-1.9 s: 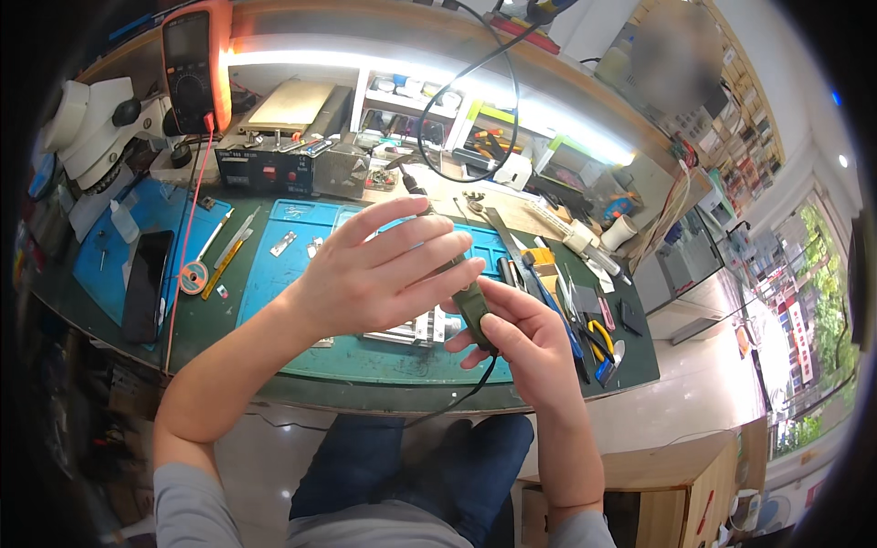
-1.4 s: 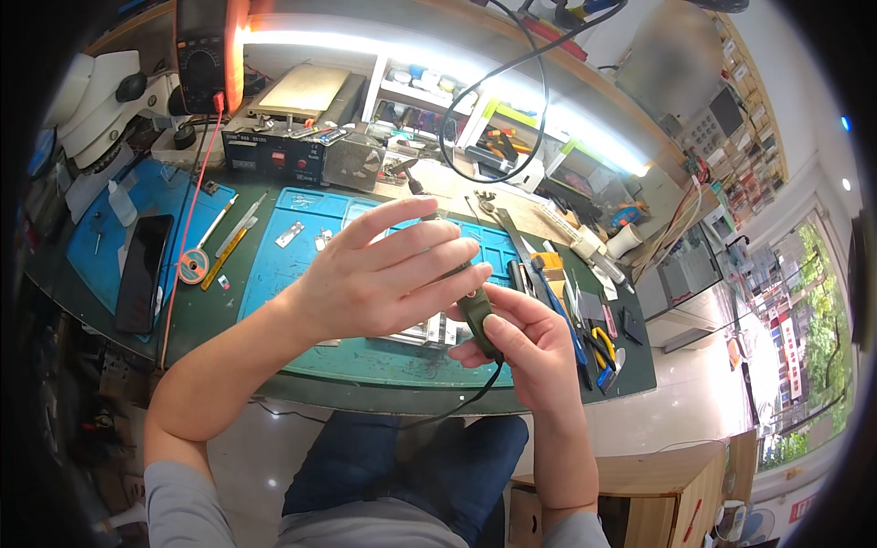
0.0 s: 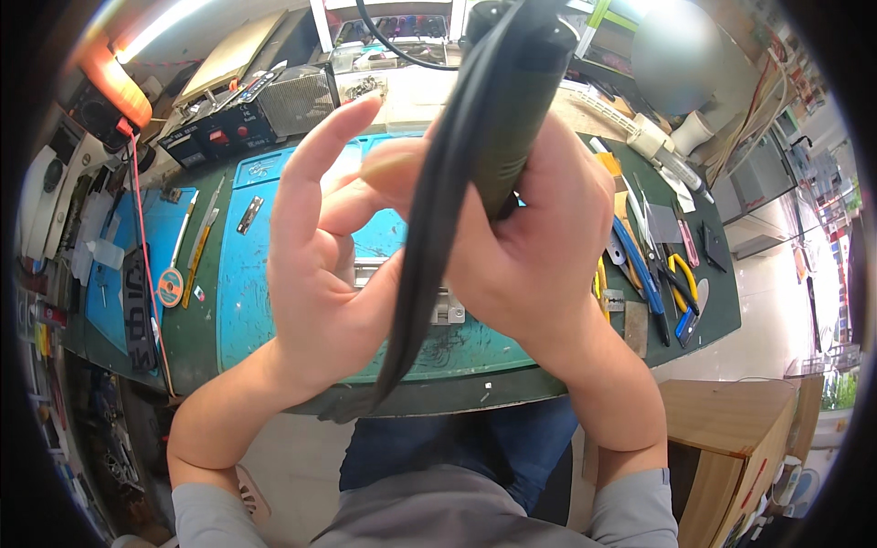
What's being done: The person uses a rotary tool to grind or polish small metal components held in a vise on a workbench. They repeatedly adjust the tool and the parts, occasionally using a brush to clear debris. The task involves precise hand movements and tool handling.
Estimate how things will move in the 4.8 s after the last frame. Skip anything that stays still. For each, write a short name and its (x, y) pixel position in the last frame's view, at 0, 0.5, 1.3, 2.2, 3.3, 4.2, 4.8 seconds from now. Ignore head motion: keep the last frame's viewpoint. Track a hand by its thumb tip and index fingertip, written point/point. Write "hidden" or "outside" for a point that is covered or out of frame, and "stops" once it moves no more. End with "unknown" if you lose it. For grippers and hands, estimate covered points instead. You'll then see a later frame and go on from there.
green corded rotary tool: (496, 151) (497, 164) (540, 148) (319, 99) (461, 174) stops
left hand: (443, 251)/(361, 106) (442, 275)/(362, 136) (438, 270)/(367, 116) (380, 190)/(366, 118) (456, 266)/(458, 197) stops
right hand: (391, 154)/(437, 131) (393, 187)/(430, 149) (444, 140)/(460, 121) (505, 281)/(515, 251) (501, 294)/(500, 278) (496, 298)/(496, 276) (493, 299)/(496, 278)

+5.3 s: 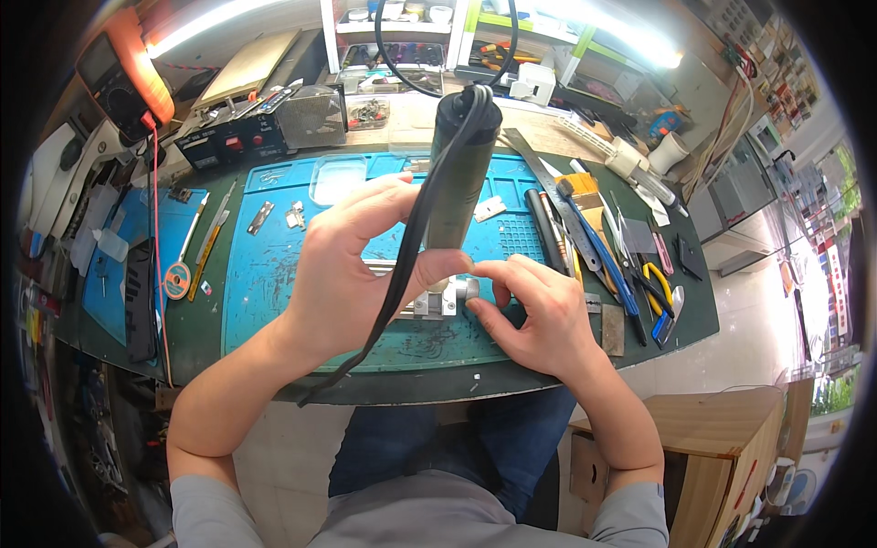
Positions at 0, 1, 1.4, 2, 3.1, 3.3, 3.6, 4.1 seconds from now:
green corded rotary tool: (455, 189) (455, 189) (457, 193) (453, 188) (496, 171) (490, 181) (473, 173) (470, 165)
left hand: (451, 267)/(453, 205) (451, 266)/(452, 204) (453, 270)/(451, 207) (451, 264)/(450, 203) (448, 267)/(410, 137) (441, 270)/(395, 151) (439, 262)/(396, 146) (439, 259)/(388, 138)
right hand: (481, 303)/(482, 278) (480, 303)/(482, 277) (479, 302)/(481, 279) (477, 304)/(479, 275) (418, 176)/(442, 175) (404, 185)/(426, 179) (377, 183)/(415, 160) (398, 172)/(409, 161)

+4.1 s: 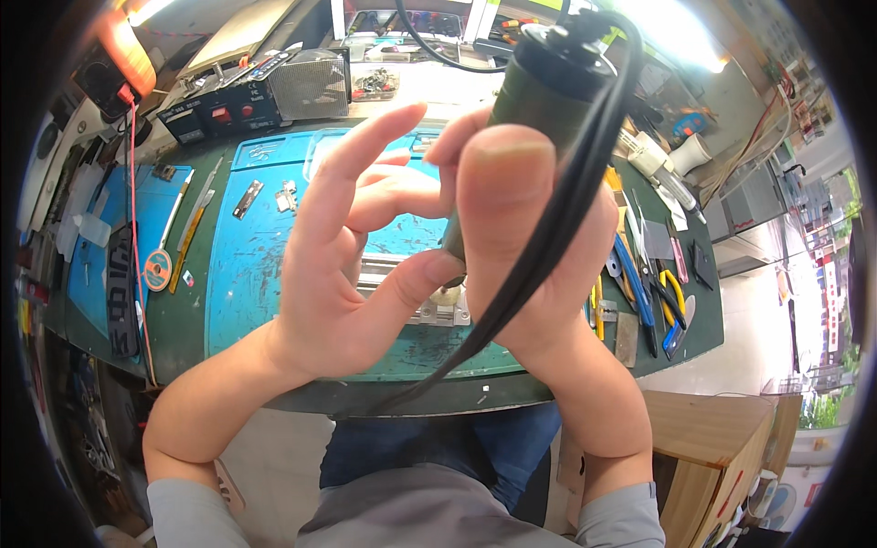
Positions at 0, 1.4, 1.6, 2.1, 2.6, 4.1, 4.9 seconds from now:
green corded rotary tool: (514, 158) (529, 168) (528, 165) (535, 164) (541, 166) (551, 166) (548, 167)
right hand: (426, 164)/(437, 147) (434, 162)/(446, 140) (435, 163)/(440, 140) (442, 155)/(446, 130) (446, 150)/(454, 130) (459, 169)/(461, 121) (445, 172)/(459, 120)

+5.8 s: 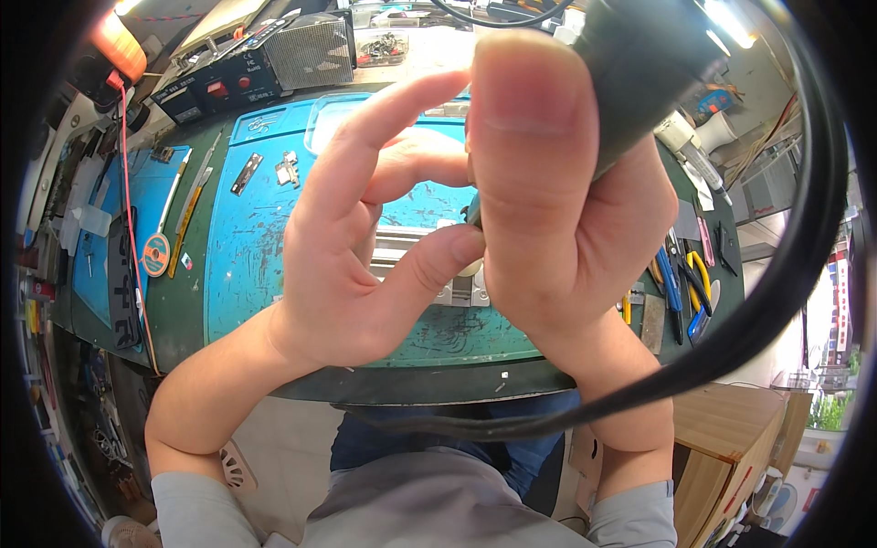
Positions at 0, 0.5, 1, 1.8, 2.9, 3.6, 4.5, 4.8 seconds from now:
left hand: (470, 249)/(436, 79) (475, 252)/(432, 109) (476, 255)/(434, 114) (478, 253)/(436, 111) (472, 254)/(434, 106) (477, 253)/(431, 104) (470, 255)/(432, 121) (462, 246)/(441, 133)
right hand: (468, 121)/(478, 61) (470, 133)/(475, 73) (464, 133)/(484, 74) (412, 91)/(500, 118) (414, 84)/(499, 127) (410, 85)/(506, 131) (388, 96)/(494, 127) (443, 136)/(483, 89)

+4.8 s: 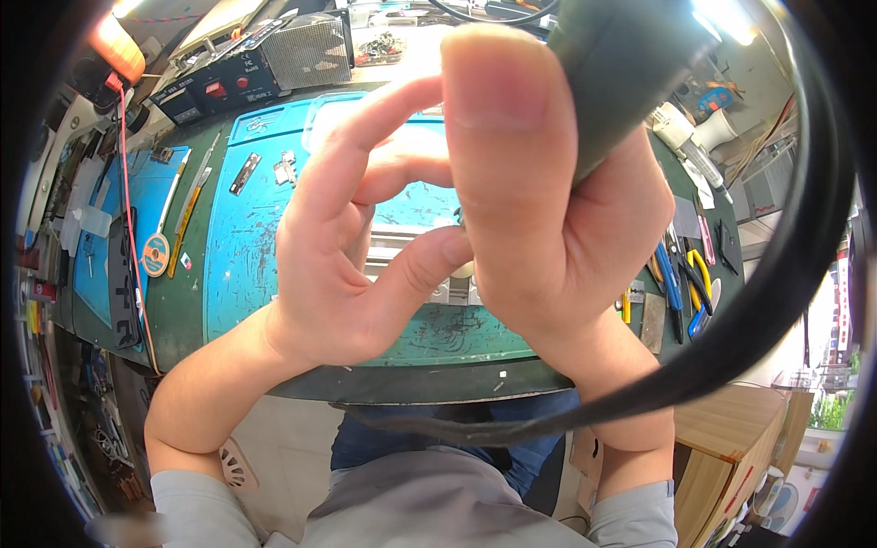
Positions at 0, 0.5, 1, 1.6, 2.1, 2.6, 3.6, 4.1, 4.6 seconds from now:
right hand: (435, 132)/(476, 85) (382, 105)/(484, 109) (377, 103)/(476, 107) (440, 125)/(468, 80) (445, 124)/(472, 77) (447, 124)/(473, 78) (441, 129)/(473, 83) (421, 120)/(478, 96) (427, 105)/(473, 81)

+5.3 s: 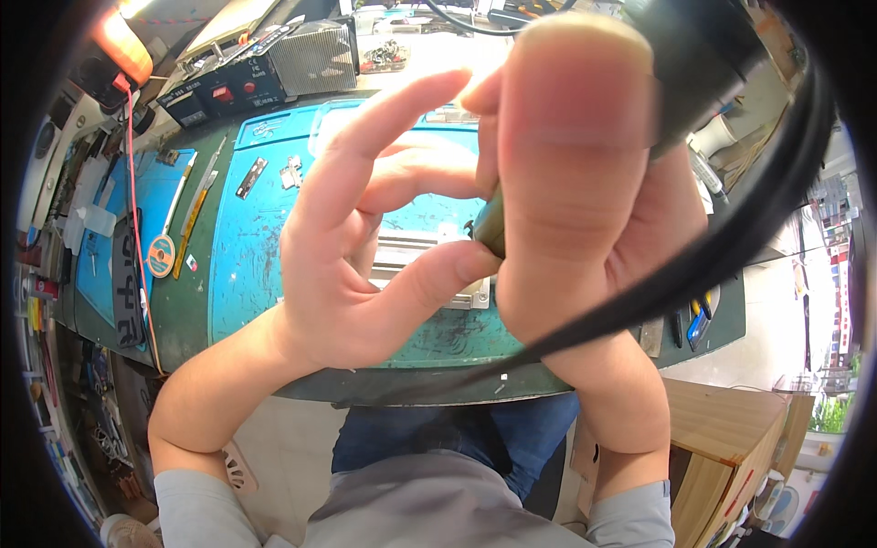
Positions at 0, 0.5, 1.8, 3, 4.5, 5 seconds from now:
green corded rotary tool: (610, 137) (665, 167) (686, 174) (650, 152) (495, 40) (600, 131)
left hand: (482, 264)/(455, 90) (392, 122)/(399, 48) (420, 322)/(443, 189) (431, 237)/(421, 72) (483, 193)/outside (477, 183)/(436, 16)
right hand: (566, 82)/(506, 72) (790, 86)/(655, 63) (823, 158)/(673, 128) (754, 108)/(612, 75) (417, 57)/(440, 26) (652, 48)/(576, 57)

